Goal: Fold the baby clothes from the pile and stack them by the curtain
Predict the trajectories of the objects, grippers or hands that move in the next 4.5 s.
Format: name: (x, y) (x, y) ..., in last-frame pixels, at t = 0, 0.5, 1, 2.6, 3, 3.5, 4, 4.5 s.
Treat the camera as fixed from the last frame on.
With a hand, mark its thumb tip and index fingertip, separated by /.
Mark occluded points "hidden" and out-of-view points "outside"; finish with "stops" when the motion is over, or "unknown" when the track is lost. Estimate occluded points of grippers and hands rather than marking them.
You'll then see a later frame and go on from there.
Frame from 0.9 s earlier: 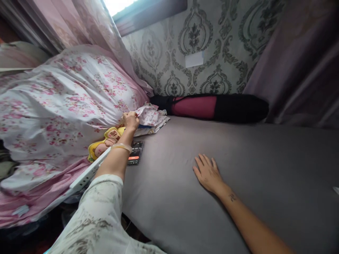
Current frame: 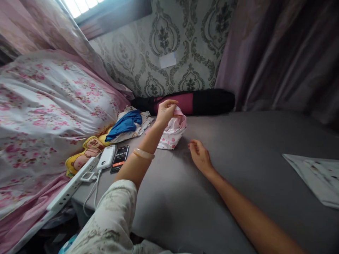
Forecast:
pink and white heart-print baby shirt: (174, 131) (198, 130) (197, 132) (191, 167) (193, 169) (201, 122) (200, 122) (195, 154)
left hand: (177, 105)/(178, 102) (206, 105)/(207, 99) (192, 115)/(194, 108) (173, 119)/(167, 120) (175, 124)/(175, 127) (172, 102)/(174, 102) (167, 96)/(170, 95) (149, 93)/(155, 88)
right hand: (190, 145)/(188, 143) (200, 134)/(202, 136) (217, 131)/(218, 130) (231, 110)/(239, 113) (217, 126)/(222, 128) (229, 96)/(228, 100) (236, 86)/(236, 87) (251, 85)/(249, 94)

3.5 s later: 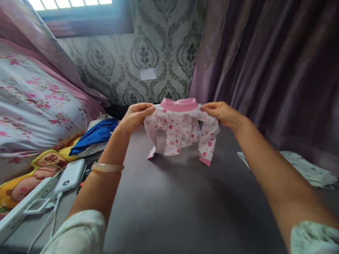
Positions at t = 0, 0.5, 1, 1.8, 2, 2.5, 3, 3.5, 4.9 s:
pink and white heart-print baby shirt: (180, 129) (180, 129) (177, 156) (173, 173) (173, 171) (173, 165) (174, 163) (172, 159) (174, 165)
left hand: (156, 111)/(157, 112) (151, 106)/(154, 105) (138, 104)/(142, 99) (159, 140)/(160, 141) (160, 138)/(160, 140) (162, 135)/(162, 136) (162, 136)/(162, 134) (204, 187)/(196, 182) (199, 173)/(200, 175)
right hand: (199, 109)/(199, 112) (203, 102)/(203, 103) (211, 103)/(211, 109) (186, 139)/(189, 139) (185, 137)/(188, 138) (186, 134)/(188, 135) (199, 139)/(205, 146) (214, 155)/(216, 155) (234, 139)/(233, 139)

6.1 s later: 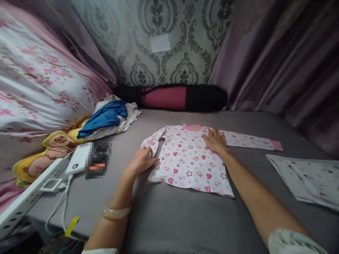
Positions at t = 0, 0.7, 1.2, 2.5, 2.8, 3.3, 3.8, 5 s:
left hand: (157, 159)/(153, 155) (136, 140)/(135, 141) (124, 122)/(124, 126) (169, 144)/(170, 139) (169, 143)/(170, 140) (159, 158)/(155, 158) (162, 163)/(154, 169) (158, 167)/(152, 163)
right hand: (205, 135)/(209, 130) (169, 134)/(167, 131) (163, 133)/(164, 127) (181, 129)/(184, 124) (194, 132)/(199, 126) (230, 163)/(228, 162) (220, 178)/(223, 184) (226, 181)/(221, 181)

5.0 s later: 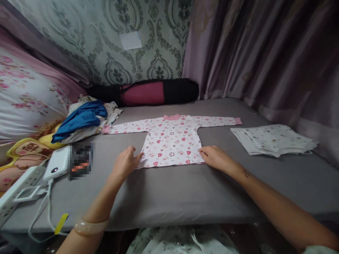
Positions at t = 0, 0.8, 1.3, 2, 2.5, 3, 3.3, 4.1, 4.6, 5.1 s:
left hand: (143, 153)/(138, 152) (156, 135)/(153, 129) (176, 149)/(173, 141) (174, 152)/(169, 143) (178, 157)/(170, 145) (172, 154)/(162, 142) (172, 155)/(160, 142) (149, 145)/(149, 137) (156, 150)/(157, 140) (181, 166)/(179, 160)
right hand: (201, 152)/(199, 154) (188, 131)/(190, 125) (187, 158)/(182, 147) (174, 124)/(176, 119) (172, 119)/(176, 115) (158, 122)/(161, 117) (159, 121)/(162, 116) (148, 135)/(149, 128) (162, 155)/(161, 146) (200, 147)/(201, 146)

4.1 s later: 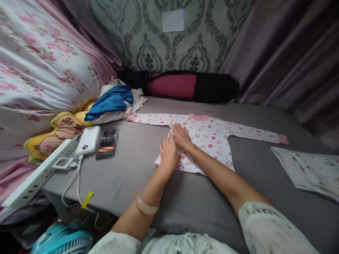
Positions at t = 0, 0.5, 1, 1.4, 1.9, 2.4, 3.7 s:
left hand: (174, 146)/(174, 136) (180, 153)/(182, 142) (209, 181)/(205, 172) (208, 173)/(204, 174) (204, 165)/(202, 164) (205, 171)/(203, 157) (208, 175)/(204, 157)
right hand: (172, 134)/(173, 126) (186, 161)/(185, 149) (233, 164)/(232, 162) (230, 170)/(230, 164) (236, 175)/(229, 166) (216, 148)/(217, 139) (231, 123)/(227, 123)

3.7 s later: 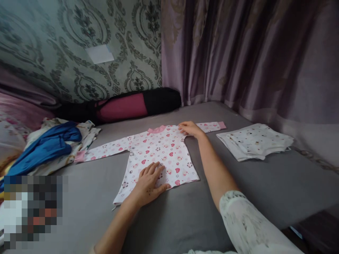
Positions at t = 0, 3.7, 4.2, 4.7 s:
pink and white heart-print baby shirt: (158, 157) (165, 156) (164, 159) hidden
right hand: (180, 126)/(178, 127) (174, 110)/(176, 109) (157, 125)/(158, 124) (179, 119)/(176, 121)

